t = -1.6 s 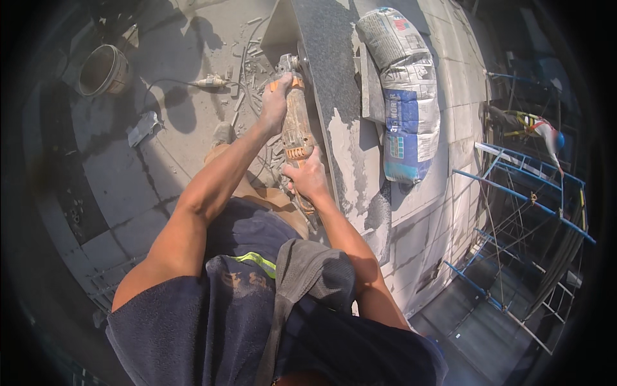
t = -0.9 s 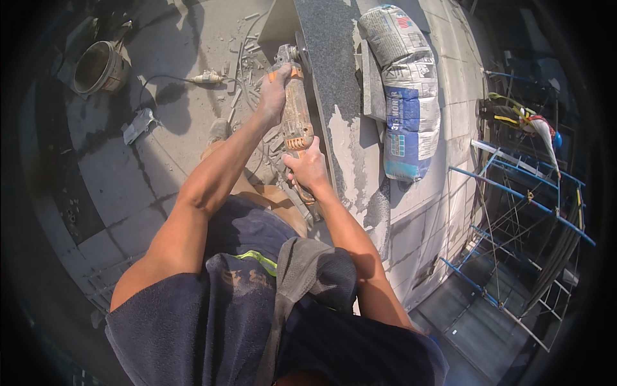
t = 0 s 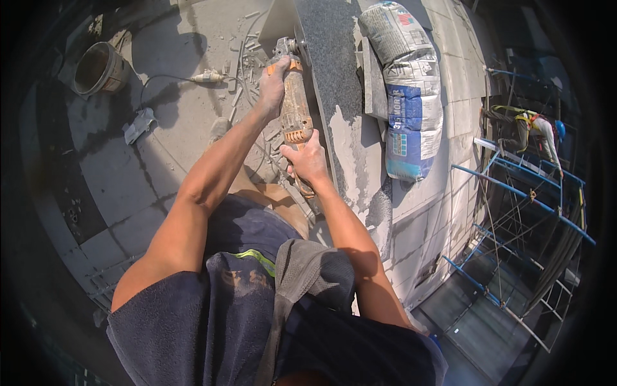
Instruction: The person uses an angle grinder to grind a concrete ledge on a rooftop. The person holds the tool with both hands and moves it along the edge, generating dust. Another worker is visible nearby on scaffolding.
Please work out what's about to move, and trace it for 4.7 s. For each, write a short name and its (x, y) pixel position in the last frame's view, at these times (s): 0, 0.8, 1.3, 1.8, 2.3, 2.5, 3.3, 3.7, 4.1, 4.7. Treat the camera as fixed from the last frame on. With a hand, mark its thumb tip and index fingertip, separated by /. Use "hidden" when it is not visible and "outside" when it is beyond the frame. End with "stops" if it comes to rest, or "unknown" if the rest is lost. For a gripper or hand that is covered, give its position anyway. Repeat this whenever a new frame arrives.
dusty orange angle grinder: (294, 106) (298, 131) (299, 135) (295, 103) (298, 124) (299, 129) (295, 109) (298, 129) (299, 137) (298, 129)
left hand: (285, 58)/(293, 66) (291, 83)/(293, 89) (291, 87)/(300, 97) (285, 55)/(294, 63) (292, 76)/(298, 84) (291, 81)/(297, 90) (288, 62)/(296, 69) (290, 82)/(293, 88) (291, 90)/(298, 97) (291, 82)/(298, 90)
right hand: (283, 147)/(302, 139) (286, 172)/(306, 159) (287, 177)/(307, 163) (283, 143)/(303, 134) (286, 165)/(305, 153) (287, 172)/(305, 159) (283, 150)/(303, 138) (287, 170)/(305, 157) (288, 179)/(308, 165) (287, 171)/(307, 156)

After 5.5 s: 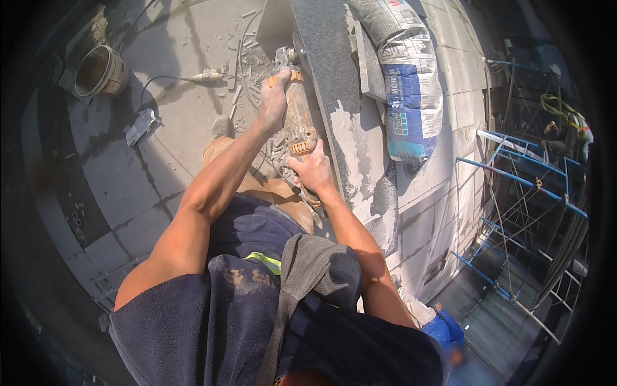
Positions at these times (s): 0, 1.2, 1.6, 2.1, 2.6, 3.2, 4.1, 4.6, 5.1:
dusty orange angle grinder: (298, 117) (298, 115) (301, 127) (302, 137) (294, 100) (300, 124) (300, 128) (295, 102) (301, 132)
left hand: (285, 70)/(291, 76) (288, 69)/(294, 76) (286, 80)/(296, 88) (289, 90)/(297, 97) (283, 55)/(293, 63) (289, 77)/(293, 84) (288, 80)/(298, 88) (284, 56)/(294, 63) (290, 84)/(298, 90)
right hand: (288, 159)/(308, 144) (289, 156)/(309, 143) (291, 169)/(311, 155) (292, 178)/(311, 164) (284, 142)/(304, 128) (290, 166)/(310, 152) (291, 170)/(308, 156) (286, 143)/(305, 133) (291, 174)/(310, 161)

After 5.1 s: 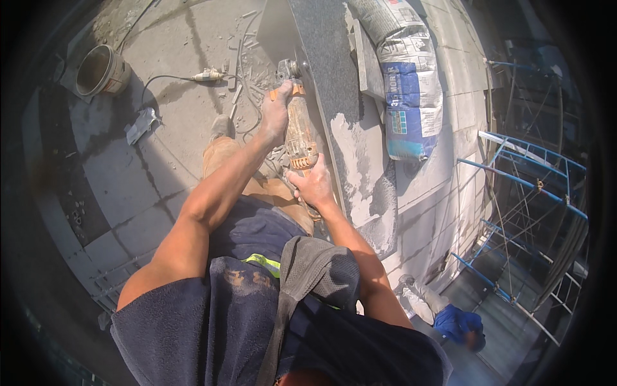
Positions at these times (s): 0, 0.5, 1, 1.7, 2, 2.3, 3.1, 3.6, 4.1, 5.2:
dusty orange angle grinder: (299, 131) (295, 115) (295, 110) (296, 121) (294, 104) (295, 113) (300, 138) (299, 136) (294, 104) (296, 109)
left hand: (288, 82)/(296, 89) (283, 67)/(294, 75) (284, 64)/(294, 72) (285, 76)/(296, 85) (282, 60)/(293, 67) (284, 67)/(294, 74) (286, 90)/(298, 99) (285, 88)/(297, 97) (282, 59)/(293, 65) (284, 65)/(293, 69)
right hand: (289, 173)/(309, 160) (287, 156)/(306, 141) (285, 152)/(303, 140) (288, 164)/(307, 150) (286, 146)/(305, 133) (286, 154)/(305, 140) (292, 180)/(312, 163) (291, 179)/(310, 162) (286, 145)/(305, 132) (288, 151)/(306, 136)

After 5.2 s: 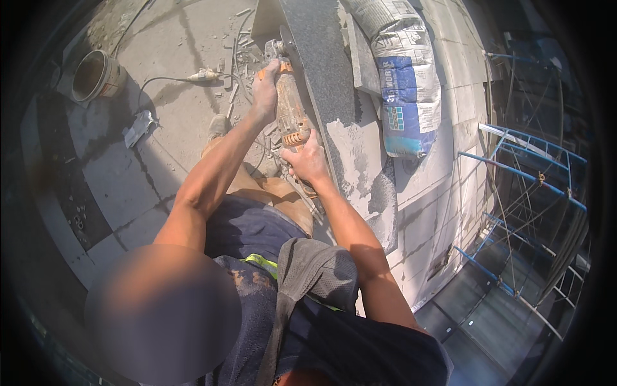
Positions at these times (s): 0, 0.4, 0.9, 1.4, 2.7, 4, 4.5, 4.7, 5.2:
dusty orange angle grinder: (290, 107) (293, 126) (297, 141) (299, 147) (298, 144) (291, 127) (290, 118) (289, 110) (295, 141)
left hand: (276, 63)/(286, 66) (281, 79)/(290, 86) (281, 91)/(294, 100) (283, 98)/(295, 106) (282, 96)/(295, 103) (280, 79)/(291, 88) (277, 71)/(288, 79) (275, 64)/(286, 71) (283, 94)/(294, 102)
right hand: (283, 150)/(302, 134) (286, 169)/(304, 152) (290, 182)/(309, 165) (290, 190)/(310, 173) (290, 185)/(310, 168) (286, 169)/(305, 152) (283, 161)/(304, 144) (282, 153)/(302, 136) (287, 183)/(305, 168)

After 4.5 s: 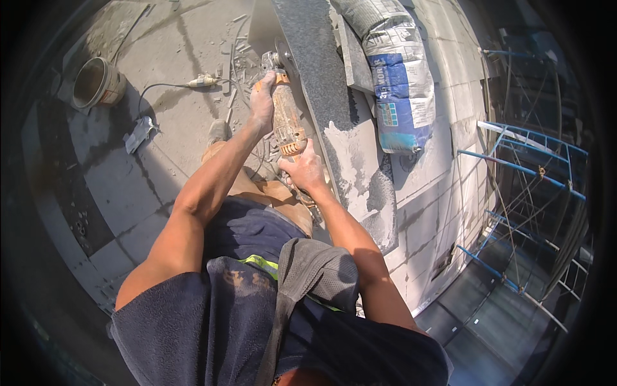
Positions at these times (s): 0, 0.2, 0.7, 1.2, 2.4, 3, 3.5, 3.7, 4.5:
dusty orange angle grinder: (286, 119) (285, 111) (292, 141) (287, 117) (293, 139) (292, 135) (295, 149) (292, 137) (256, 120)
left hand: (272, 73)/(283, 81) (269, 66)/(281, 73) (278, 95)/(289, 103) (271, 73)/(283, 79) (277, 93)/(290, 101) (276, 90)/(289, 98) (279, 104)/(293, 112) (276, 92)/(290, 100) (220, 81)/(249, 83)
right hand: (281, 161)/(301, 144) (279, 153)/(299, 137) (284, 182)/(302, 168) (282, 158)/(300, 144) (285, 180)/(304, 165) (286, 175)/(305, 161) (289, 189)/(308, 174) (286, 178)/(304, 165) (263, 167)/(283, 141)

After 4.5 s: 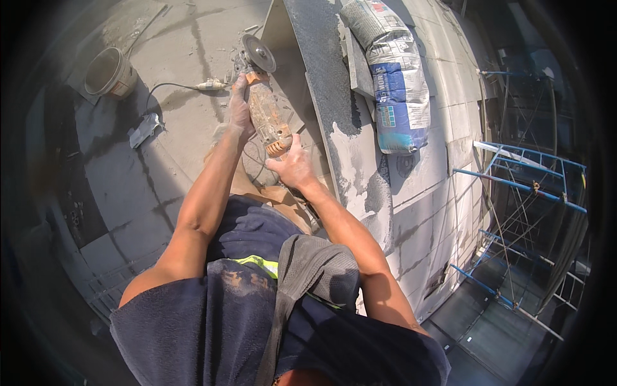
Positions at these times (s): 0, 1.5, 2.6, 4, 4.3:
dusty orange angle grinder: (267, 116) (275, 208) (254, 178) (295, 123) (299, 120)
left hand: (239, 76)/(264, 82) (233, 172)/(264, 163) (197, 149)/(244, 131) (280, 80)/(296, 86) (284, 79)/(300, 87)
right hand: (270, 161)/(290, 139) (292, 252)/(307, 206) (274, 221)/(288, 176) (289, 161)/(311, 137) (292, 159)/(315, 135)

